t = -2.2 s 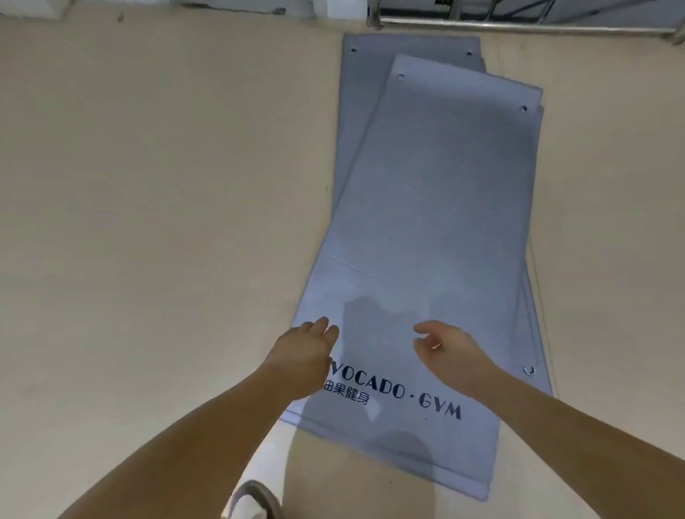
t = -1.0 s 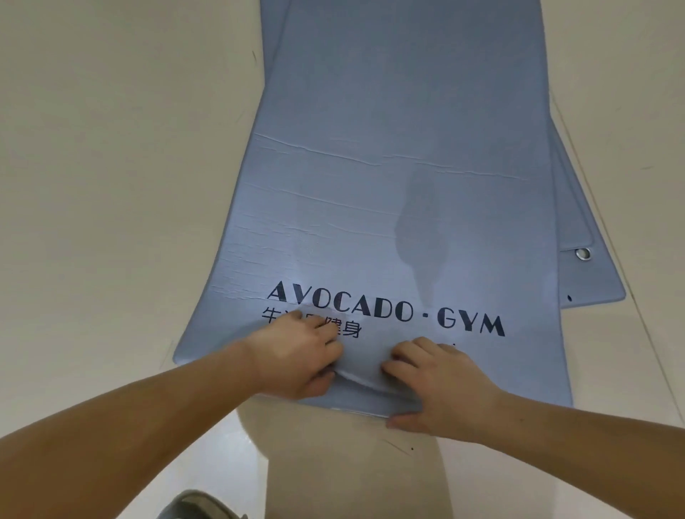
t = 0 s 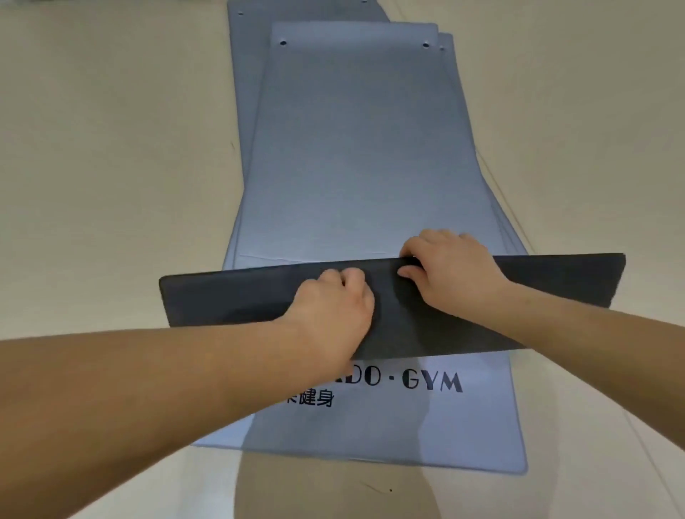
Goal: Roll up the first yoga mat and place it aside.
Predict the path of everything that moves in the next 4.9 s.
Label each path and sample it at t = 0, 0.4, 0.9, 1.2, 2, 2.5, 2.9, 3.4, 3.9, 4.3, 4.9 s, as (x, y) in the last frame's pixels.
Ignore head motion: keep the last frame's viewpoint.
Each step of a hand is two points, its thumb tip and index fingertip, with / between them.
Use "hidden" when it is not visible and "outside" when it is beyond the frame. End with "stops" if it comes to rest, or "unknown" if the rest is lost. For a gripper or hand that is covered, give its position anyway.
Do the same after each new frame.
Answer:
blue-grey yoga mat with black underside: (364, 209) (370, 216) (359, 218) (361, 231) (360, 232) (363, 232) (363, 265) (363, 260) (369, 276) (366, 259) (362, 250)
left hand: (343, 351)/(355, 282) (352, 344)/(356, 256) (332, 339)/(331, 257) (328, 348)/(339, 294) (345, 311)/(332, 279) (327, 328)/(328, 277) (341, 359)/(343, 306) (332, 341)/(331, 264) (343, 336)/(343, 300) (338, 299)/(333, 251) (333, 310)/(325, 255)
right hand: (397, 265)/(402, 253) (396, 347)/(392, 257) (383, 330)/(382, 245) (398, 347)/(389, 284) (399, 297)/(406, 259) (391, 333)/(381, 260) (420, 354)/(389, 303) (399, 283)/(397, 225) (412, 345)/(396, 278) (389, 278)/(385, 233) (385, 311)/(382, 230)

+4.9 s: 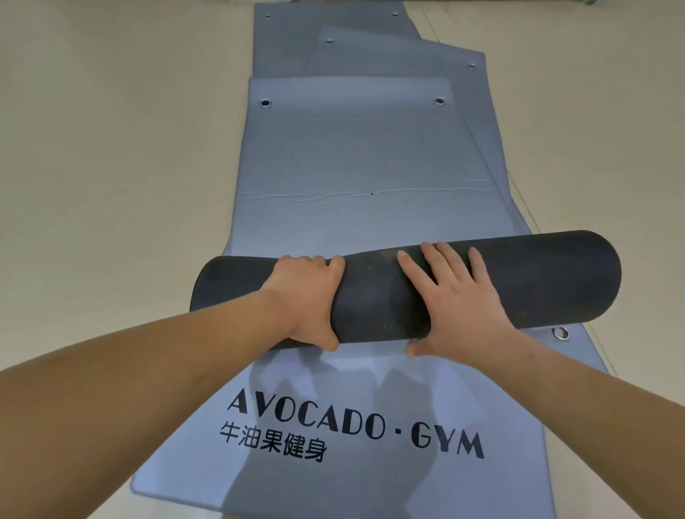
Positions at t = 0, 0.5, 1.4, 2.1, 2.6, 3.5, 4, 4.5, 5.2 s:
blue-grey yoga mat with black underside: (377, 273) (375, 323) (341, 254) (341, 253) (348, 286) (294, 236) (280, 204) (256, 221) (163, 245)
left hand: (335, 343)/(332, 275) (346, 397)/(344, 344) (312, 323)/(295, 257) (307, 334)/(294, 267) (304, 335)/(284, 279) (229, 316)/(228, 262) (216, 339)/(180, 276) (219, 345)/(205, 316) (167, 384)/(119, 346)
right hand: (399, 351)/(402, 251) (432, 368)/(385, 275) (353, 319)/(353, 225) (349, 326)/(340, 225) (346, 289)/(360, 247) (281, 299)/(301, 233) (226, 237)/(251, 204) (227, 269)/(277, 222) (169, 361)/(140, 320)

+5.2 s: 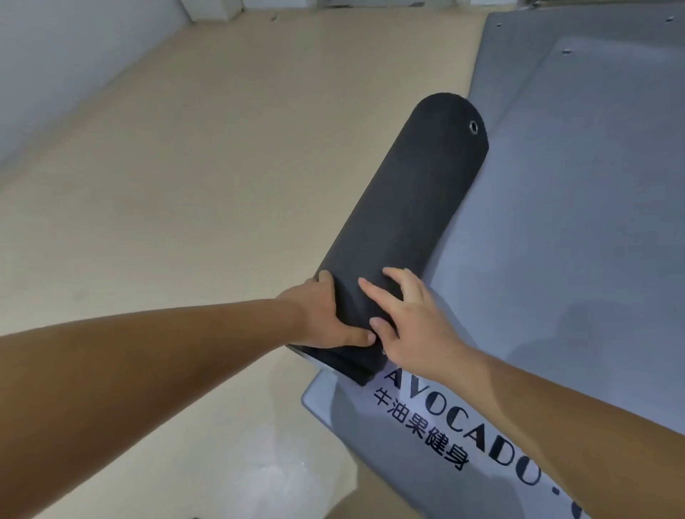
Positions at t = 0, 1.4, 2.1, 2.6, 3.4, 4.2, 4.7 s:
blue-grey yoga mat with black underside: (398, 225) (340, 209) (304, 199) (259, 213) (247, 207) (227, 207) (227, 182)
left hand: (375, 336)/(336, 292) (214, 275)/(210, 230) (163, 263)/(163, 248) (115, 296)/(109, 268) (122, 304)/(111, 293) (95, 286)/(93, 279) (119, 289)/(123, 275)
right hand: (373, 318)/(362, 278) (248, 253)/(240, 229) (176, 255)/(187, 218) (142, 276)/(150, 241) (138, 307)/(140, 282) (136, 302)/(144, 276) (169, 296)/(181, 285)

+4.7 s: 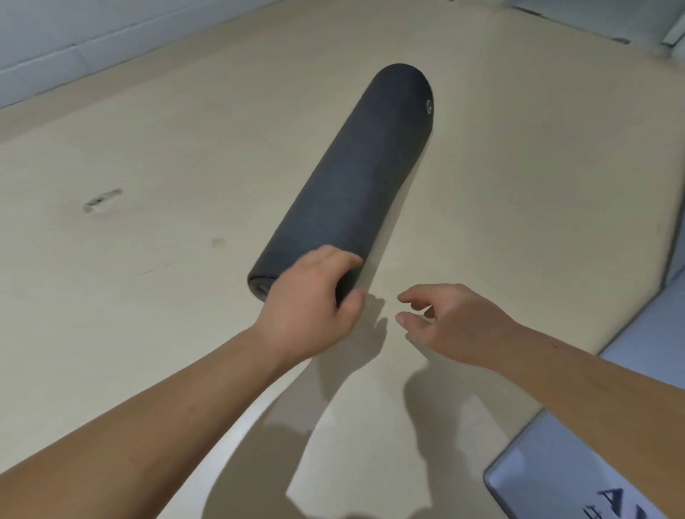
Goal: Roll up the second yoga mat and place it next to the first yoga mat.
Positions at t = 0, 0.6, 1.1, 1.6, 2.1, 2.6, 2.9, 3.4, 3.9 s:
blue-grey yoga mat with black underside: (642, 353) (642, 353) (642, 353) outside outside outside outside outside outside
left hand: (360, 288)/(355, 267) outside outside outside outside outside outside outside outside
right hand: (399, 311)/(397, 295) outside outside outside outside outside outside outside outside

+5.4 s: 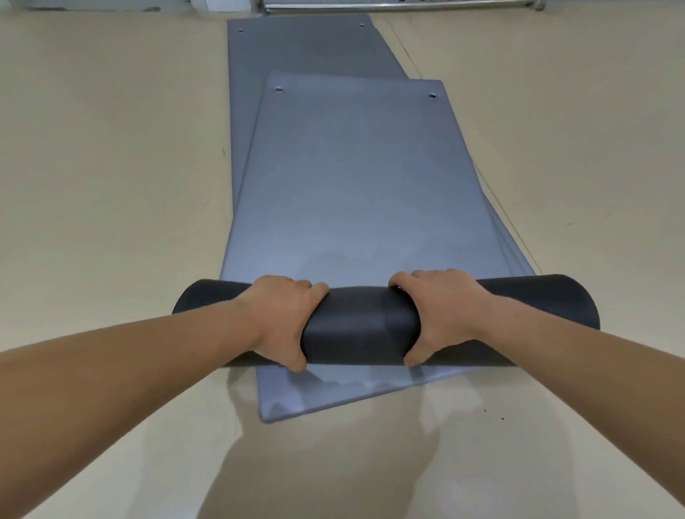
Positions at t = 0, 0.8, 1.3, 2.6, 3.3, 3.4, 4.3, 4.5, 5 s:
blue-grey yoga mat with black underside: (362, 273) (356, 316) (356, 292) (359, 309) (318, 274) (309, 273) (313, 244) (319, 260) (298, 258)
left hand: (304, 366)/(315, 308) (321, 438)/(307, 346) (301, 351)/(310, 278) (306, 377)/(307, 332) (281, 371)/(256, 292) (269, 354)/(250, 289) (250, 335)/(227, 284) (285, 346)/(256, 315) (233, 315)/(219, 285)
right hand: (404, 363)/(393, 293) (407, 328)/(407, 305) (383, 370)/(379, 270) (375, 306)/(378, 257) (324, 276)/(323, 214) (318, 272)/(306, 235) (312, 292)/(316, 239) (330, 283)/(329, 243) (281, 270)/(279, 236)

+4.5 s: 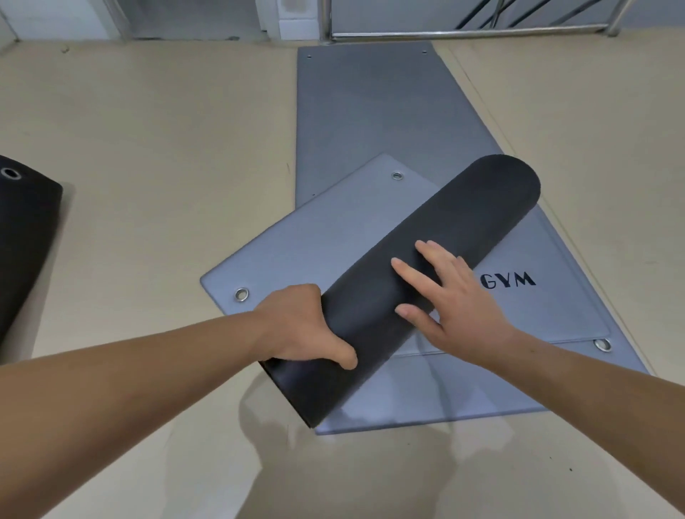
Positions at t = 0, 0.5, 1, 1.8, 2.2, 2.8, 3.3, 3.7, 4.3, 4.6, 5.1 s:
blue-grey yoga mat with black underside: (391, 278) (367, 275) (341, 245) (311, 226) (303, 219) (297, 227) (214, 255) (84, 285) (3, 292) outside outside
left hand: (354, 361)/(325, 326) (305, 325)/(290, 294) (302, 363)/(262, 316) (250, 336)/(226, 294) (234, 322)/(218, 279) (234, 331)/(220, 270) (201, 384)/(160, 335) (111, 404)/(56, 390) (38, 401)/outside outside outside
right hand: (399, 303)/(398, 262) (351, 285)/(348, 252) (326, 282)/(332, 259) (272, 288)/(281, 249) (246, 265)/(256, 227) (252, 269)/(298, 224) (190, 326)/(235, 250) (60, 358)/(110, 270) (2, 342)/(63, 285) outside/(43, 287) outside/(26, 313)

